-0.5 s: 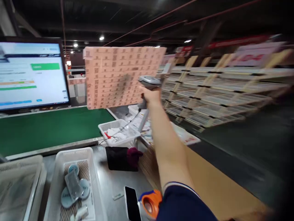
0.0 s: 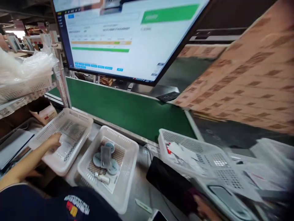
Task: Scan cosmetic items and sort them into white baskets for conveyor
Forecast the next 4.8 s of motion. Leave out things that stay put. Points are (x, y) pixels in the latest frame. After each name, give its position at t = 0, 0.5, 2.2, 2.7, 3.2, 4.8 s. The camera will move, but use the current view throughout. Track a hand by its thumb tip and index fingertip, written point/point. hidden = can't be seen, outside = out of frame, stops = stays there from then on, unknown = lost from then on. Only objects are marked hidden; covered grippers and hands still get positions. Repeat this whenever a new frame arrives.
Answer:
gray handheld barcode scanner: (260, 167) (136, 170) hidden hidden (160, 160) hidden
small clear cosmetic packet: hidden (72, 129) (106, 154) stops

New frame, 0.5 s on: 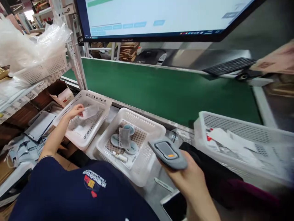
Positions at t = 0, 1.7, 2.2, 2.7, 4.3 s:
gray handheld barcode scanner: (167, 153) hidden hidden (205, 146) hidden
small clear cosmetic packet: (90, 112) (126, 136) stops

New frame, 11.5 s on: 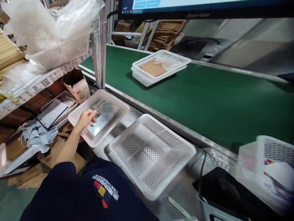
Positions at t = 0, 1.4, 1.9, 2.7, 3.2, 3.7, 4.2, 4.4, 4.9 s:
gray handheld barcode scanner: hidden hidden (162, 160) (168, 176) (204, 180) (198, 179) (171, 168) (175, 163) (200, 171)
small clear cosmetic packet: hidden hidden (139, 106) (139, 148) (139, 148) (139, 148) (139, 148) (139, 148) hidden
light blue flat pouch: (108, 110) (108, 110) (108, 110) (133, 121) (159, 132) (169, 140) (155, 140) stops
light blue flat pouch: (96, 125) (96, 125) (96, 125) (96, 125) (96, 125) (96, 125) (103, 121) (116, 120) (156, 139)

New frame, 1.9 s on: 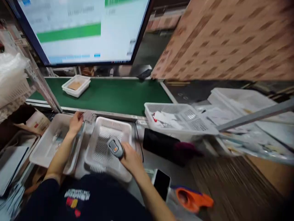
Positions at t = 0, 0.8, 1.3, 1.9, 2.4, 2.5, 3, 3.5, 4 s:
gray handheld barcode scanner: (115, 147) (124, 157) (130, 145) (129, 146) (121, 150) (119, 144) (122, 140) (138, 147) (127, 146)
small clear cosmetic packet: (90, 118) (106, 150) (106, 150) (106, 150) (106, 150) (106, 150) hidden hidden hidden
light blue flat pouch: (81, 130) (93, 130) (104, 130) (113, 131) (108, 136) stops
light blue flat pouch: (72, 157) (72, 157) (72, 157) (72, 157) (67, 144) (73, 136) (100, 135) (107, 158) (105, 153)
right hand: (121, 155)/(117, 148) (128, 162)/(123, 155) (133, 154)/(129, 147) (131, 156)/(127, 149) (122, 157)/(121, 152) (119, 152)/(118, 146) (121, 148)/(119, 141) (135, 153)/(137, 150) (125, 151)/(124, 149)

